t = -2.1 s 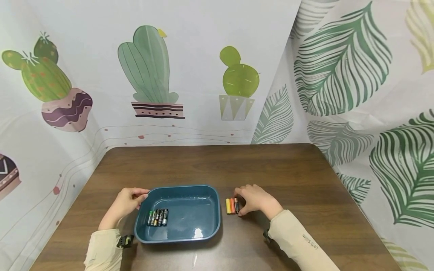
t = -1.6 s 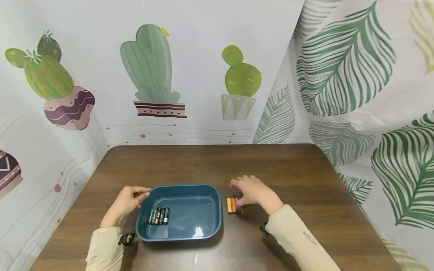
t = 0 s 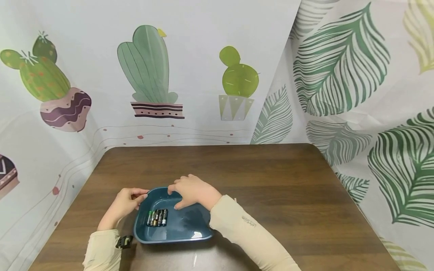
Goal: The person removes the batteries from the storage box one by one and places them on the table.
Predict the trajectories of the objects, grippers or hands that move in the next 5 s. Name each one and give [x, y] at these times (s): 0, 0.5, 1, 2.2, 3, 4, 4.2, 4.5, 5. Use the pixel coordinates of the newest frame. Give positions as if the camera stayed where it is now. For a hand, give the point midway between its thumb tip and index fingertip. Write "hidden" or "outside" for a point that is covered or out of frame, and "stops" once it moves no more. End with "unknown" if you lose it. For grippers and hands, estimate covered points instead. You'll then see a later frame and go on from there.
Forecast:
black and silver battery: [164, 218] [164, 218] [164, 218] [164, 218] [165, 218] [178, 202] [183, 198] [191, 194] [211, 189]
right hand: [172, 203] [164, 213] [163, 217] [165, 221] [167, 219] [178, 203] [183, 201] [193, 197] [212, 192]

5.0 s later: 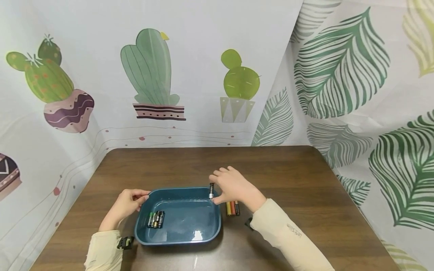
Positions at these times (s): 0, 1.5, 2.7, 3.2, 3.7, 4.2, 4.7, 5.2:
black and silver battery: [212, 190] [241, 206] stops
right hand: [213, 193] [243, 208] [243, 209] [244, 210] [243, 209] [243, 209] [244, 209] [239, 199]

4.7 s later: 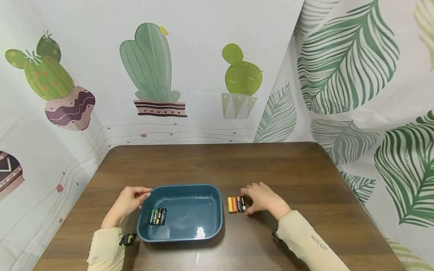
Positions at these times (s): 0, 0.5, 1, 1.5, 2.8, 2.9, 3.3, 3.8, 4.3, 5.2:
right hand: [246, 207] [241, 197] [217, 186] [190, 190] [163, 213] [162, 215] [163, 219] [161, 219] [164, 218] [168, 217]

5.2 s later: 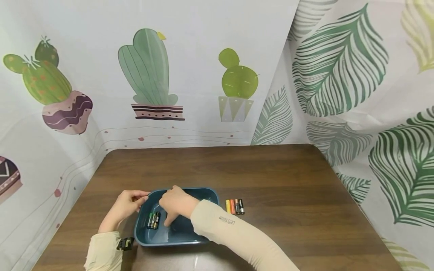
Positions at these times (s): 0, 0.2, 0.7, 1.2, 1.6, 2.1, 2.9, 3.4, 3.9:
black battery with white lettering: hidden hidden [176, 208] [187, 201] [197, 197] [217, 190] [242, 195] [245, 204] [245, 206]
right hand: [166, 220] [167, 218] [173, 210] [186, 204] [197, 200] [217, 192] [243, 196] [247, 205] [247, 208]

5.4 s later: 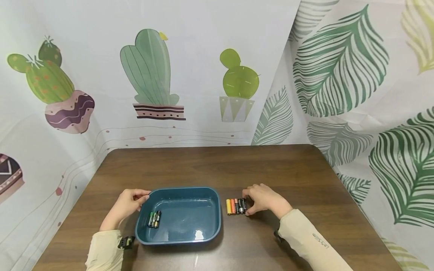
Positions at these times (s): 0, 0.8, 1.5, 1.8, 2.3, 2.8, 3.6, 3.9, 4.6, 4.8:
right hand: [247, 208] [242, 199] [207, 190] [191, 192] [166, 202] [158, 215] [157, 223] [156, 223] [159, 222] [160, 220]

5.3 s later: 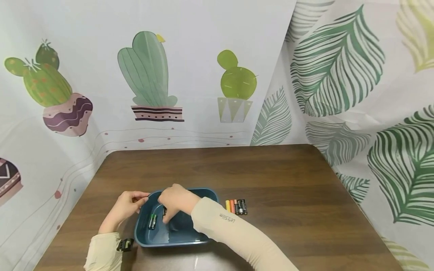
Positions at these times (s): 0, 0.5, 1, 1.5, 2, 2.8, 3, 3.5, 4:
black and gold battery: [165, 212] [174, 204] [187, 200] [204, 195] [220, 191] [243, 197] [247, 202] [249, 206] [248, 206]
right hand: [164, 216] [173, 206] [188, 202] [205, 197] [222, 193] [245, 199] [249, 203] [251, 207] [251, 208]

